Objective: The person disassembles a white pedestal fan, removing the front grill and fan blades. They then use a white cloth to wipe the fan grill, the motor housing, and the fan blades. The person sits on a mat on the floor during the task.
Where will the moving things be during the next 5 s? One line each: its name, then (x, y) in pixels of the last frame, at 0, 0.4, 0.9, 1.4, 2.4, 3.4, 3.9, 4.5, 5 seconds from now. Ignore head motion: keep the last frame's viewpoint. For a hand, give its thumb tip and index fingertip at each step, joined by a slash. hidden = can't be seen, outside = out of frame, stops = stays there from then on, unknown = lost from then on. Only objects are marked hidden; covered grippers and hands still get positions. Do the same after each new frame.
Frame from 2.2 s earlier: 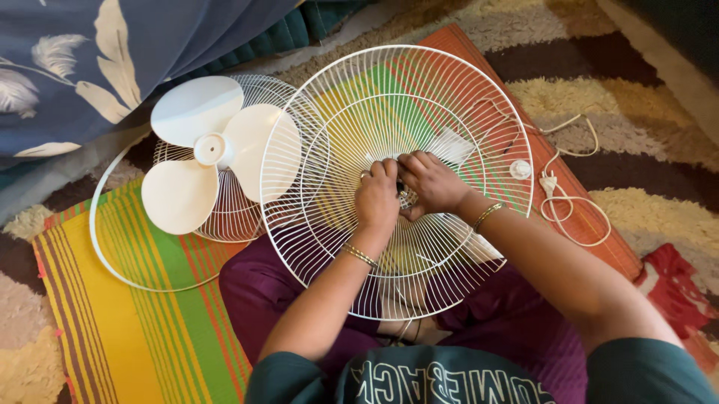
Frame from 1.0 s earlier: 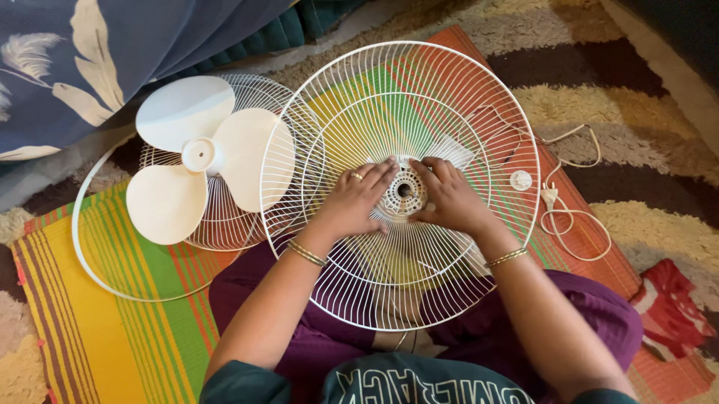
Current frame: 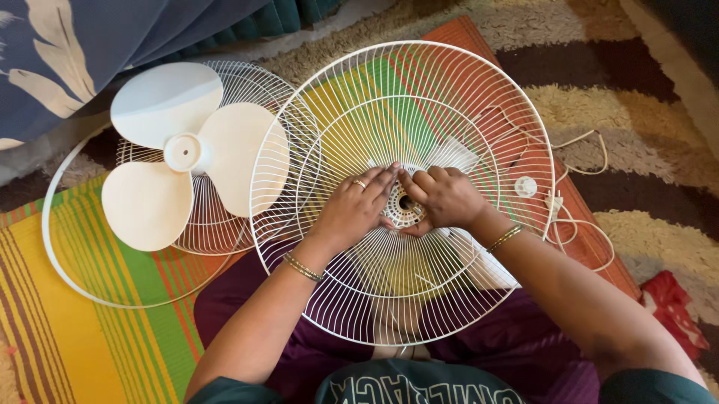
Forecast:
left hand: (396, 230)/(393, 174) (394, 223)/(401, 178) (395, 225)/(402, 177) (403, 195)/(410, 185) (400, 193)/(399, 186) (378, 210)/(394, 186) (379, 215)/(388, 193) (387, 225)/(378, 195) (372, 167)/(373, 134)
right hand: (401, 235)/(406, 171) (395, 231)/(412, 179) (398, 232)/(420, 176) (384, 232)/(427, 179) (391, 232)/(414, 192) (383, 218)/(430, 182) (383, 215)/(409, 176) (385, 213)/(399, 160) (375, 205)/(425, 173)

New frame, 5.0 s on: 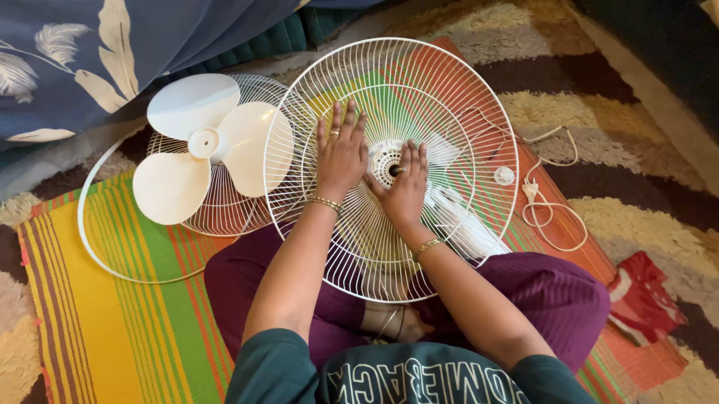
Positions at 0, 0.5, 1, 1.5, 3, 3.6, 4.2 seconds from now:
white wire rear fan grill: (390, 169) (394, 167) (393, 163) (396, 156) (391, 162) (393, 167) (394, 168)
left hand: (363, 140)/(363, 110) (365, 142)/(365, 110) (364, 140)/(363, 108) (368, 142)/(362, 110) (370, 175)/(369, 153) (366, 173)/(370, 151) (373, 178)/(365, 148)
right hand: (366, 176)/(410, 145) (377, 191)/(384, 144) (365, 190)/(408, 142) (378, 186)/(385, 140) (378, 189)/(404, 140) (371, 183)/(390, 142) (371, 190)/(397, 136)

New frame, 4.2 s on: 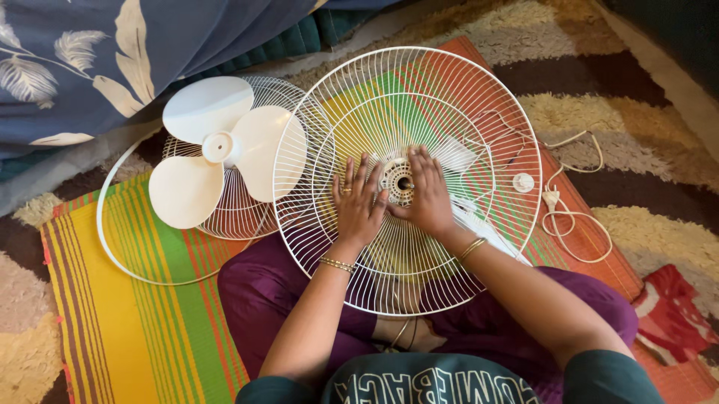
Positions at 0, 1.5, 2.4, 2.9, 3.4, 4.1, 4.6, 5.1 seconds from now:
left hand: (386, 191)/(378, 159) (383, 193)/(378, 164) (380, 189)/(386, 171) (383, 190)/(377, 159) (378, 185)/(386, 167) (387, 183)/(387, 160) (395, 173)/(396, 160) (402, 217)/(397, 209)
right hand: (384, 202)/(411, 147) (381, 196)/(402, 151) (386, 195)/(403, 150) (396, 207)/(424, 154) (393, 205)/(417, 153) (406, 214)/(426, 156) (400, 210)/(422, 155) (439, 191)/(421, 142)

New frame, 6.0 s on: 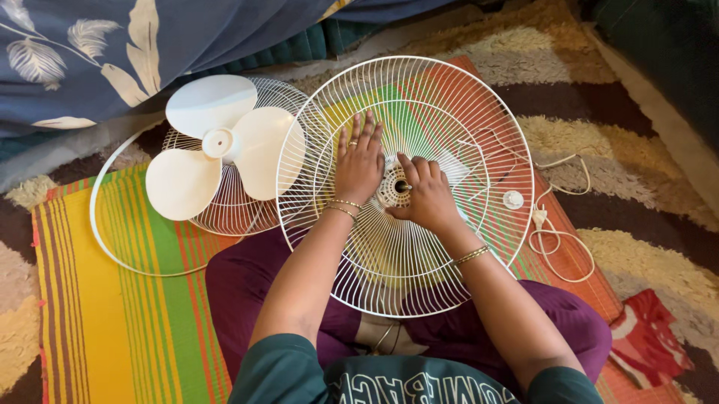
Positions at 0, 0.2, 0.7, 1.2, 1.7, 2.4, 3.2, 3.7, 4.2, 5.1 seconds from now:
round white perforated lock nut: (399, 189) (399, 189) (397, 188) (399, 186) (397, 187) (398, 186) (394, 185) (395, 183) (396, 180) (317, 128)
left hand: (381, 149)/(379, 122) (379, 161)/(378, 132) (372, 180)/(387, 165) (373, 181)/(376, 177) (379, 189)/(378, 169) (376, 191)/(374, 184) (373, 192)/(371, 186) (369, 189)/(373, 183) (367, 172)/(370, 171) (276, 151)/(267, 131)
right hand: (388, 213)/(404, 154) (397, 217)/(394, 161) (396, 227)/(406, 156) (408, 221)/(415, 153) (405, 225)/(407, 155) (401, 225)/(407, 156) (398, 222)/(405, 153) (399, 219)/(400, 157) (400, 213)/(403, 159) (391, 198)/(407, 151)

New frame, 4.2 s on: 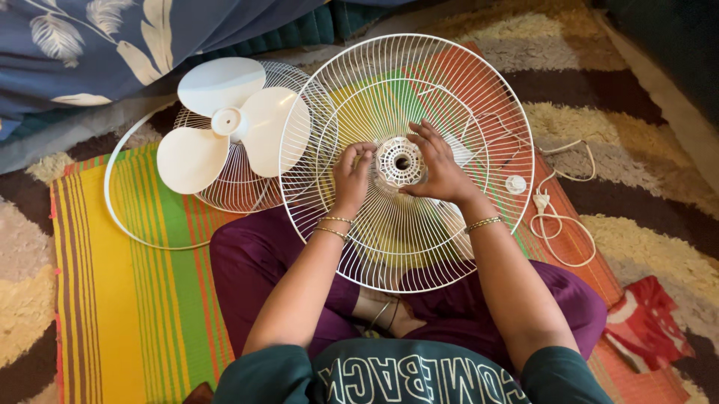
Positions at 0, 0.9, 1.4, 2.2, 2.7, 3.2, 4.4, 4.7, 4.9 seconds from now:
white wire rear fan grill: (407, 163) (406, 159) (410, 160) (406, 163) (410, 165) (419, 154) (580, 63) (567, 88) (567, 89)
round white perforated lock nut: (400, 163) (309, 108) (253, 133) (273, 145) stops
white fan motor housing with stand: (437, 194) (437, 194) (437, 194) (437, 194) (437, 194) (437, 194) (449, 192) (454, 187) (451, 186)
left hand: (371, 150)/(373, 150) (280, 125)/(271, 106) (247, 143)/(232, 142) (269, 124)/(290, 121) (281, 130)/(347, 131) (270, 144)/(333, 136) (433, 146)/(430, 162) (448, 159)/(431, 170) (449, 159)/(428, 171)
right hand: (403, 192)/(407, 137) (395, 177)/(411, 130) (385, 175)/(410, 139) (483, 164)/(525, 130) (516, 169)/(519, 167) (561, 184)/(549, 156) (606, 187)/(610, 179) (565, 170)/(566, 171) (558, 166)/(564, 166)

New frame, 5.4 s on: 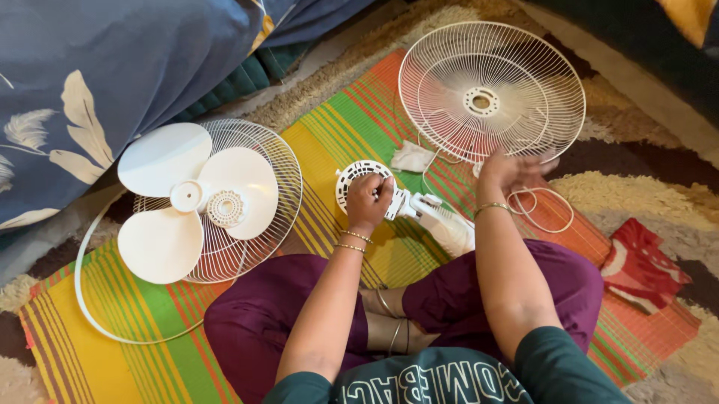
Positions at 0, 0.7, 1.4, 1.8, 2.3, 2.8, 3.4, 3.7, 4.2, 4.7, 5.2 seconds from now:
small white cloth: (412, 157) (409, 153) (397, 144) (366, 153) (392, 163) (417, 204) (402, 141) (387, 135) (421, 151) (399, 186) (386, 183)
white fan motor housing with stand: (402, 203) (405, 204) (403, 201) (398, 204) (399, 202) (413, 192) (413, 201) (418, 199) (417, 192) (416, 190) (415, 186)
left hand: (391, 179)/(378, 193) (394, 178)/(382, 191) (383, 174)/(348, 152) (379, 178)/(354, 155) (380, 178)/(356, 155) (388, 191)/(373, 159) (381, 210)/(369, 174) (381, 210)/(368, 175) (382, 190)/(366, 159) (374, 192)/(366, 164) (391, 193)/(381, 173)
right hand: (500, 147)/(545, 155) (411, 173)/(411, 164) (402, 151)/(400, 139) (382, 179)/(365, 165) (394, 189)/(384, 174) (408, 238)/(398, 221) (411, 158)/(402, 144) (401, 144)/(392, 130) (437, 146)/(434, 140) (410, 170)/(404, 163) (394, 168)/(389, 163)

